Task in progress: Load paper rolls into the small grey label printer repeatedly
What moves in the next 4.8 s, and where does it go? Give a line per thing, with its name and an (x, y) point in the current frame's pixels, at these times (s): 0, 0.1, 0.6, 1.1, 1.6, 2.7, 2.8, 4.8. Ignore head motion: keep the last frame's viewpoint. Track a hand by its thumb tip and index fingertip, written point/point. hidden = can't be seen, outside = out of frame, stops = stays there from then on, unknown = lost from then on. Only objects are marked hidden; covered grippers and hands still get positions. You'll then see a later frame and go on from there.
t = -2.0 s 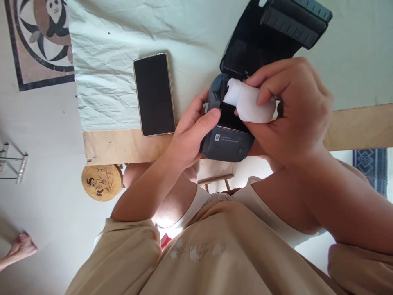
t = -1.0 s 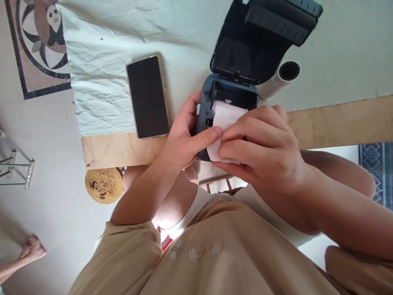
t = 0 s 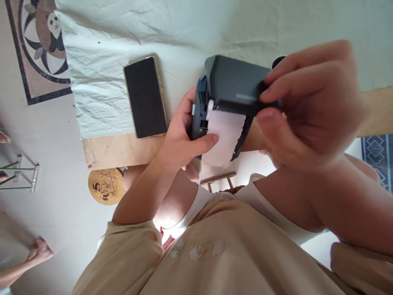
grey label printer: (223, 108) (222, 109) (223, 113) (219, 114) (220, 114) (217, 116) (217, 114) (220, 114)
thick white paper roll with small core: (225, 127) hidden hidden hidden hidden (222, 110) (222, 110) (329, 42)
thin paper roll with wide black core: (278, 63) (278, 63) (278, 63) (278, 63) (278, 63) (278, 63) (278, 63) (267, 80)
left hand: (214, 142)/(208, 101) (214, 140)/(205, 102) (213, 138)/(206, 94) (210, 129)/(213, 103) (184, 100)/(213, 100) (196, 103)/(211, 95) (195, 102)/(211, 95) (198, 102)/(217, 97)

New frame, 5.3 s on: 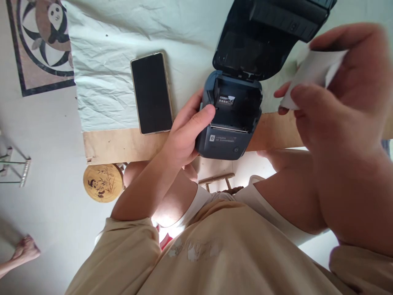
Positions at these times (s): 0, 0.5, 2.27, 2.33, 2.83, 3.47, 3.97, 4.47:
thin paper roll with wide black core: (310, 78) (248, 93) (234, 119) (234, 120) hidden hidden hidden hidden
left hand: (212, 100)/(228, 96) (214, 100)/(231, 98) (226, 140)/(222, 91) (225, 141)/(221, 94) (229, 141)/(217, 88) (219, 118)/(221, 92) stops
right hand: (299, 92)/(310, 45) (255, 115)/(249, 79) (286, 87)/(290, 44) (279, 100)/(280, 66) (251, 133)/(251, 107) (239, 129)/(244, 80) (238, 131)/(245, 79) (239, 122)/(242, 84)

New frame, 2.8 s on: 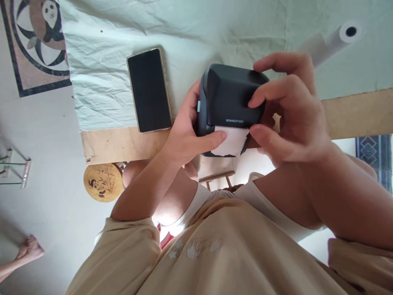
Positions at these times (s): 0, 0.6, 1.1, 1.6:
left hand: (228, 138)/(215, 83) (218, 114)/(220, 88) stops
right hand: (251, 130)/(251, 103) (238, 126)/(243, 75) (238, 128)/(244, 74) (239, 119)/(241, 80)

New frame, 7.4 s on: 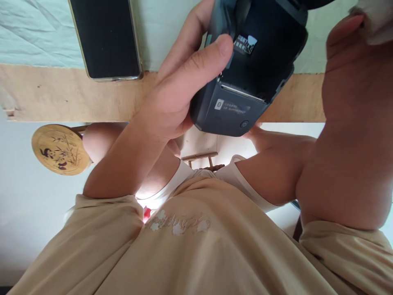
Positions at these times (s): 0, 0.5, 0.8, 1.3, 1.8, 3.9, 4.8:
grey label printer: (249, 61) (246, 56) (240, 57) (244, 57) (250, 49) (248, 56) (249, 52)
left hand: (235, 5)/(259, 6) (227, 20)/(232, 3) (225, 27)/outside (226, 33)/(239, 3) (244, 79)/(238, 8) (235, 59)/(235, 7) (195, 7)/outside

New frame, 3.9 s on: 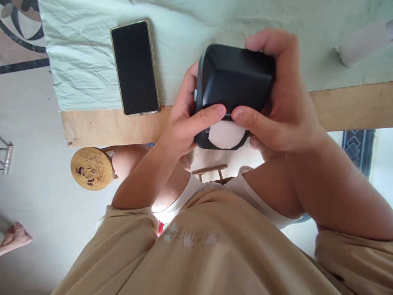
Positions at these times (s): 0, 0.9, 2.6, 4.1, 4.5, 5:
grey label printer: (233, 94) (234, 91) (225, 88) (225, 90) stops
left hand: (224, 99)/(221, 67) (195, 71)/(225, 63) (203, 73)/(222, 60) (202, 75)/(228, 72) (205, 74)/(219, 58) (210, 73)/(224, 65)

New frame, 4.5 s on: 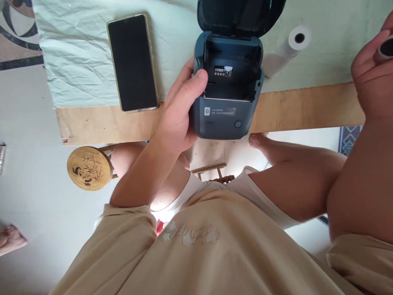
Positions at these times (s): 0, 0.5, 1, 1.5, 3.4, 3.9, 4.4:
left hand: (205, 66)/(220, 49) (210, 65)/(225, 57) (218, 72)/(226, 59) (216, 72)/(225, 59) (221, 87)/(223, 68) (217, 86)/(221, 68) (217, 86)/(224, 70)

